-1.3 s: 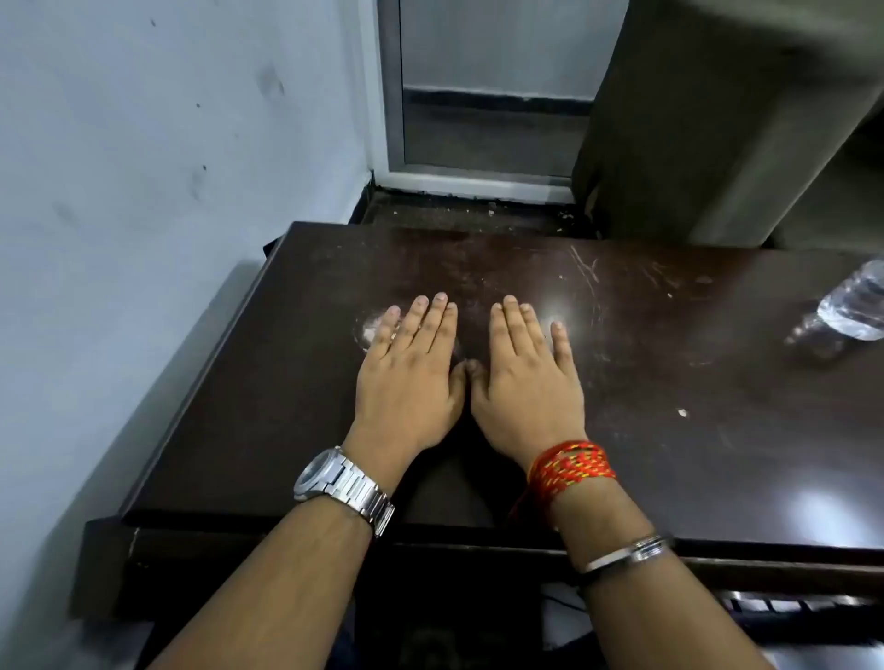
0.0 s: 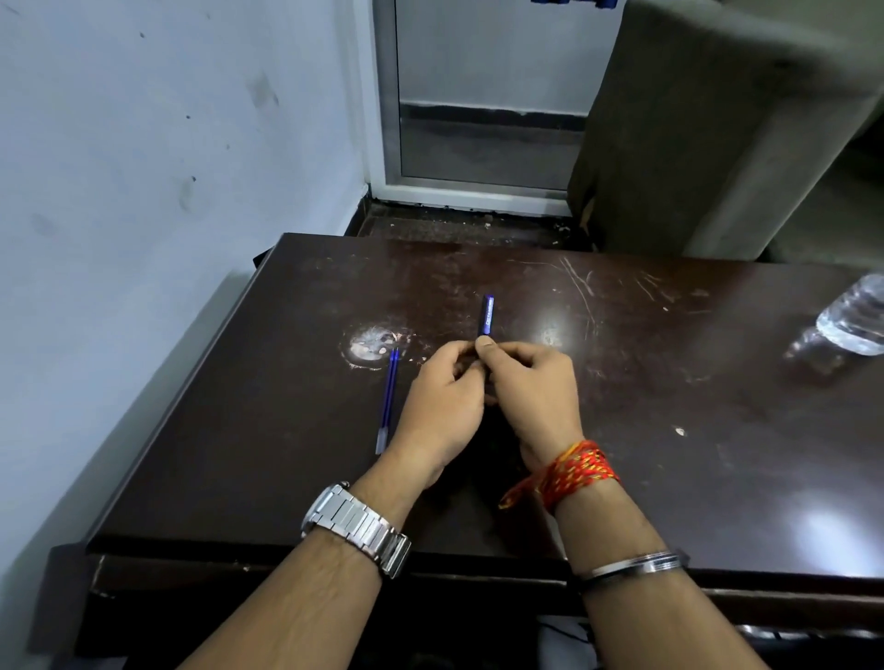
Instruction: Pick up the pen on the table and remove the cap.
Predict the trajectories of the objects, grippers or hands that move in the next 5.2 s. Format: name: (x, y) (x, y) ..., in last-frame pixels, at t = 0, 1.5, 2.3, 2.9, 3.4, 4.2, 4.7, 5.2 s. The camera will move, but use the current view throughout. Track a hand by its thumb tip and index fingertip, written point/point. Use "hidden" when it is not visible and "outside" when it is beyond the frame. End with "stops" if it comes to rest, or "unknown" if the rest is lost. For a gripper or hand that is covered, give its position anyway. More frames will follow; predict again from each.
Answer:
black pen barrel: (482, 362) (470, 406) (478, 393) stops
black pen cap with blue clip: (488, 316) (509, 372) hidden hidden hidden hidden hidden hidden
blue pen tip section: hidden (465, 351) (485, 338) (487, 335) (486, 334) (489, 334) stops
left hand: (479, 360)/(497, 354) (484, 377)/(485, 390) (491, 380)/(492, 383) stops
right hand: (477, 337)/(468, 355) (496, 376)/(519, 379) (468, 344)/(480, 363) (482, 337)/(493, 321) (475, 336)/(491, 327) (488, 342)/(501, 327) (486, 341)/(506, 319) (482, 334)/(506, 325)

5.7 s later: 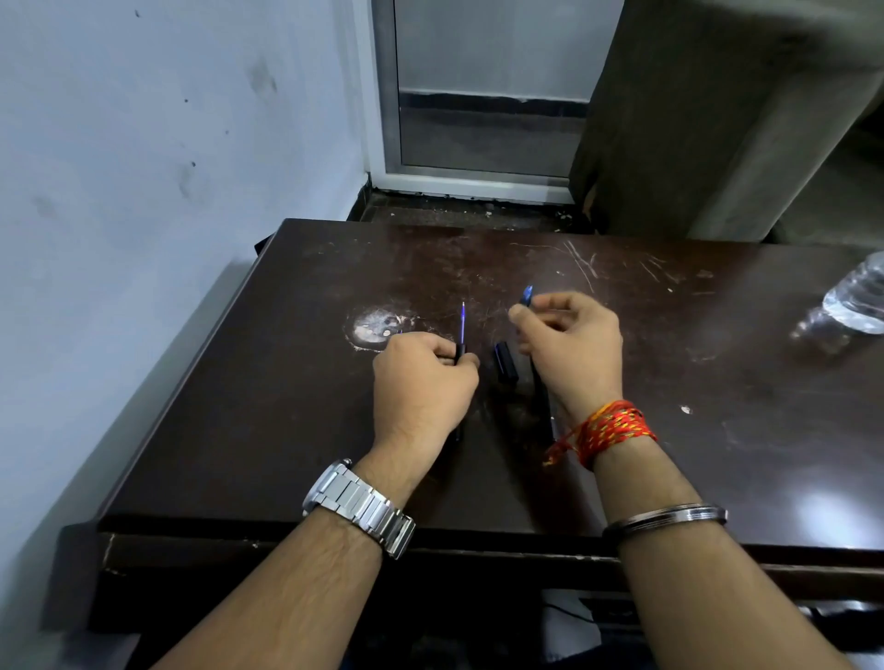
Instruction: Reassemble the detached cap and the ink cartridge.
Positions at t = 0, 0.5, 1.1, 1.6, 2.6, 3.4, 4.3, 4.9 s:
black pen barrel: (459, 392) (457, 394) (466, 395) (481, 374) (454, 403) hidden hidden hidden
blue pen tip section: (526, 298) (513, 338) (512, 347) (511, 354) stops
blue ink cartridge: (461, 332) (459, 333) (470, 334) (502, 322) (527, 386) hidden hidden hidden
blue ink cartridge: (393, 378) (393, 378) (393, 378) (393, 378) hidden (397, 347) (402, 346) (406, 381)
left hand: (472, 350)/(471, 368) (475, 348)/(470, 363) (484, 356)/(482, 367) (502, 367)/(495, 371) (473, 366)/(463, 381) (396, 362)/(384, 361) (400, 362)/(387, 363) (405, 366)/(389, 365)
right hand: (514, 305)/(528, 303) (512, 336)/(509, 345) (510, 319)/(509, 348) (503, 300)/(500, 321) (526, 333)/(531, 350) (480, 337)/(479, 354) (468, 340)/(468, 356) (466, 343)/(467, 359)

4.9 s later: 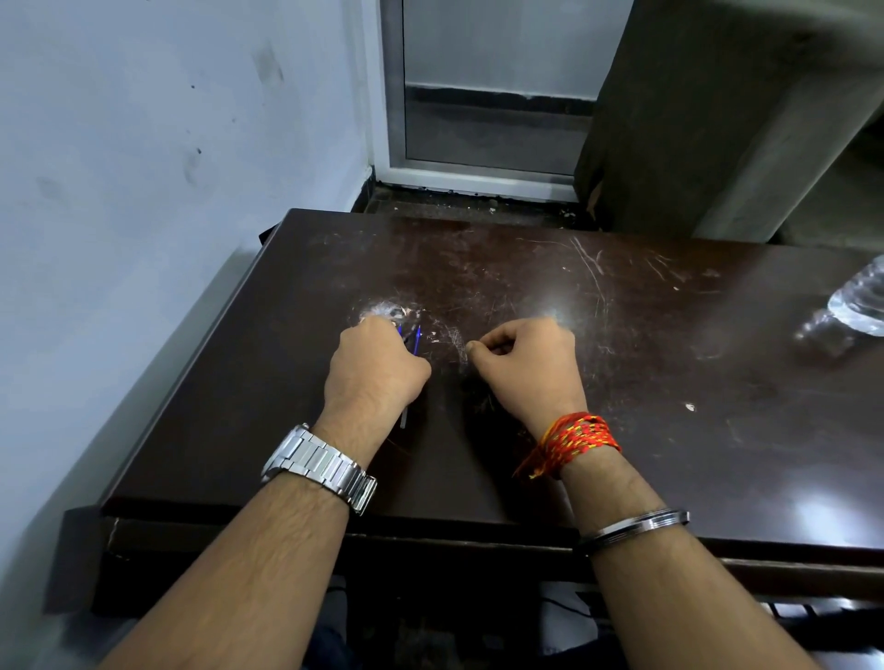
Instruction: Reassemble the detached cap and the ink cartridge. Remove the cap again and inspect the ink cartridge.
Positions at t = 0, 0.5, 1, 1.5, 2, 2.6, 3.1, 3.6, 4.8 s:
black pen barrel: hidden hidden (431, 331) (455, 336) (464, 352) (461, 364) (453, 361) (466, 373) (469, 361)
blue pen tip section: (518, 348) (518, 348) (518, 348) (518, 348) (518, 348) (518, 348) (517, 344) (520, 305) (480, 295)
blue ink cartridge: (412, 373) (414, 363) (453, 352) (522, 284) (521, 271) (457, 306) (462, 306) (474, 313) hidden
left hand: (410, 358)/(394, 356) (410, 357)/(399, 357) (446, 333)/(440, 357) (472, 331)/(489, 345) (481, 357)/(495, 359) (476, 330)/(480, 326) (472, 335)/(465, 324) (483, 349)/(488, 342) (483, 346)/(485, 345)
right hand: (472, 336)/(474, 352) (468, 331)/(471, 353) (454, 319)/(451, 353) (529, 263)/(519, 272) (531, 253)/(524, 255) (526, 311)/(523, 340) (524, 342)/(520, 349) (522, 308)/(525, 344) (470, 307)/(492, 321)

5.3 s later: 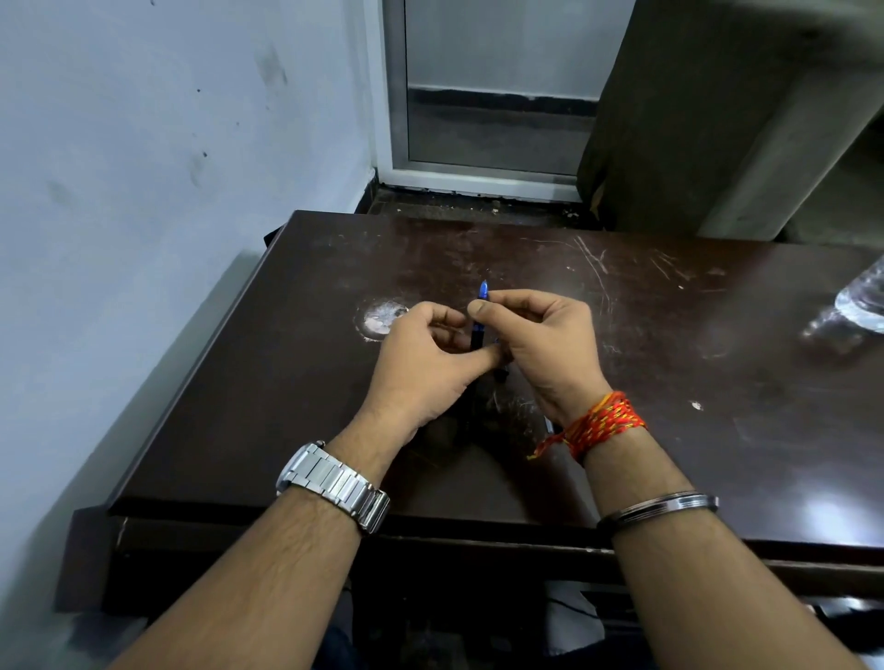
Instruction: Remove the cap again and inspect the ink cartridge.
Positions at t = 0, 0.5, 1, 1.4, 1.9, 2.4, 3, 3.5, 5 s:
black pen barrel: (475, 354) (476, 356) (477, 356) (471, 361) (472, 360) (471, 363) (461, 373) (477, 390) (458, 374)
black pen cap with blue clip: (506, 358) (506, 358) (506, 358) (506, 358) (506, 358) (506, 358) (500, 351) (510, 277) (467, 318)
blue pen tip section: (482, 294) (478, 297) (479, 296) (476, 298) (477, 296) (478, 298) (465, 308) (490, 323) hidden
left hand: (504, 348)/(470, 326) (487, 347)/(465, 325) (487, 332)/(461, 313) (486, 344)/(440, 305) (487, 336)/(477, 331) (493, 338)/(483, 339) (482, 347)/(467, 354) (496, 367)/(483, 375) (473, 343)/(463, 364)
right hand: (469, 305)/(476, 303) (469, 310)/(472, 305) (468, 307)/(473, 304) (465, 309)/(469, 307) (466, 309)/(470, 307) (466, 315)/(473, 315) (492, 352)/(511, 361) (515, 285)/(510, 282) (465, 318)/(470, 289)

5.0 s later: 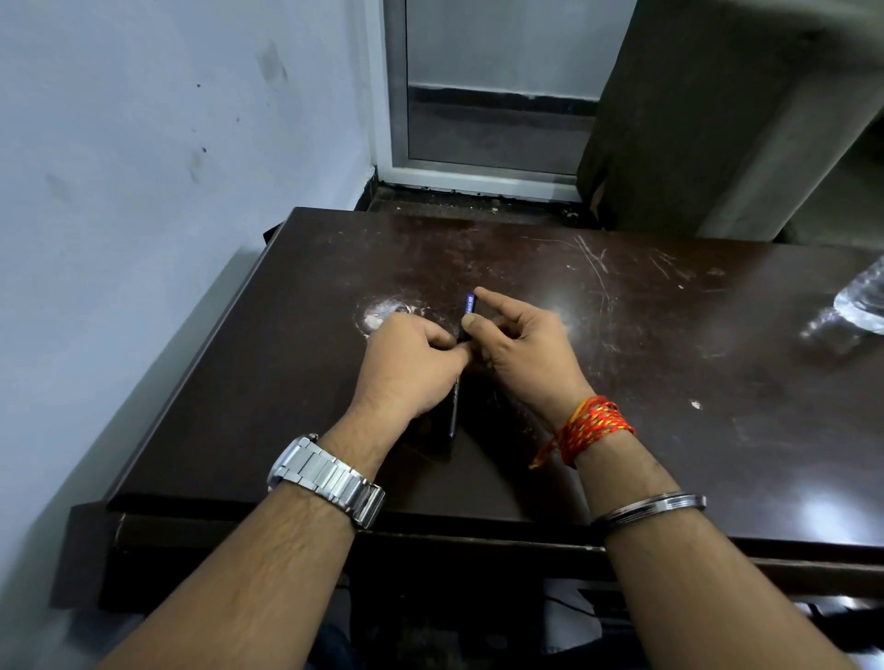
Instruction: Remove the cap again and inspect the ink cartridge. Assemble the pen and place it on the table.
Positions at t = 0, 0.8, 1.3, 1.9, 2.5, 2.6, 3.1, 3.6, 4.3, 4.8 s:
black pen barrel: (460, 370) (417, 370) (430, 358) (431, 346) (431, 330) (431, 330) (431, 330) (431, 330) hidden hidden
black pen cap with blue clip: (468, 315) (420, 330) (430, 329) (430, 324) stops
second black pen with blue tip: hidden hidden (553, 378) (558, 358) (482, 328) (481, 328) (460, 344) (474, 361) (489, 353) (487, 349)
second black pen cap with blue clip: hidden hidden (545, 336) (551, 321) (496, 286) (501, 286) (549, 264) (510, 347) hidden hidden
left hand: (474, 341)/(464, 361) (439, 349)/(414, 348) (450, 339)/(436, 344) (466, 339)/(457, 350) (482, 315)/(496, 333) (486, 308)/(502, 326) (466, 330)/(471, 349) (493, 336)/(483, 337) (499, 341)/(499, 348) (498, 337)/(497, 348)
right hand: (466, 316)/(471, 286) (484, 314)/(486, 328) (554, 322)/(547, 335) (548, 331)/(557, 344) (475, 295)/(476, 323) (479, 292)/(480, 326) (524, 275)/(530, 289) (491, 351)/(526, 355) (484, 301)/(482, 328) (487, 298)/(495, 294)

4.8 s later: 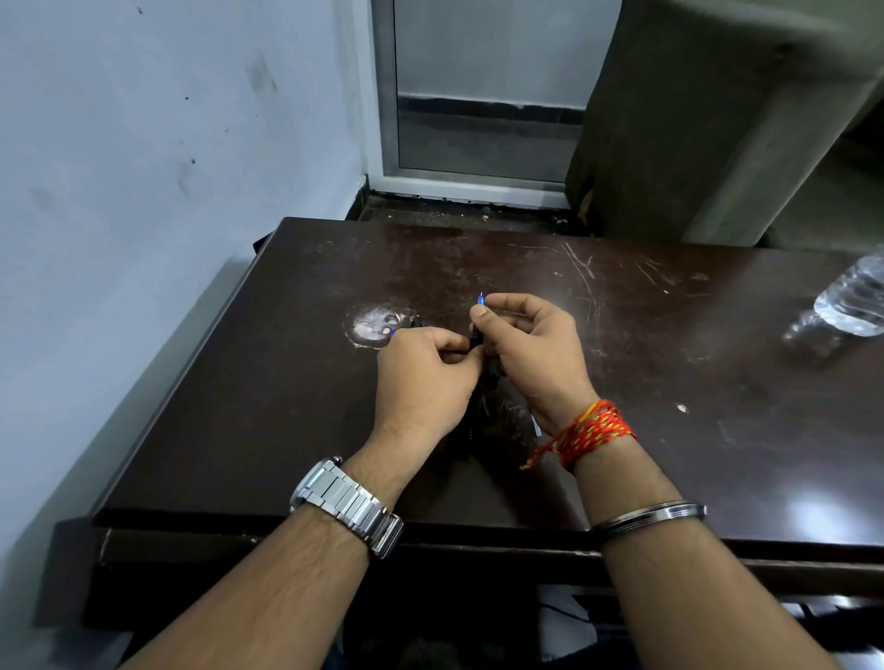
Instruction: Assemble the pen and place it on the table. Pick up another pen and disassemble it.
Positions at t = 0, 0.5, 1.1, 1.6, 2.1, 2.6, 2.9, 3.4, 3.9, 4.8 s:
right hand: (474, 306)/(482, 302) (460, 309)/(477, 304) (483, 314)/(480, 303) (479, 301)/(482, 295) (470, 300)/(486, 285) (482, 307)/(486, 285) (470, 306)/(493, 289) (479, 306)/(495, 287) (466, 302)/(495, 286) (482, 311)/(489, 292)

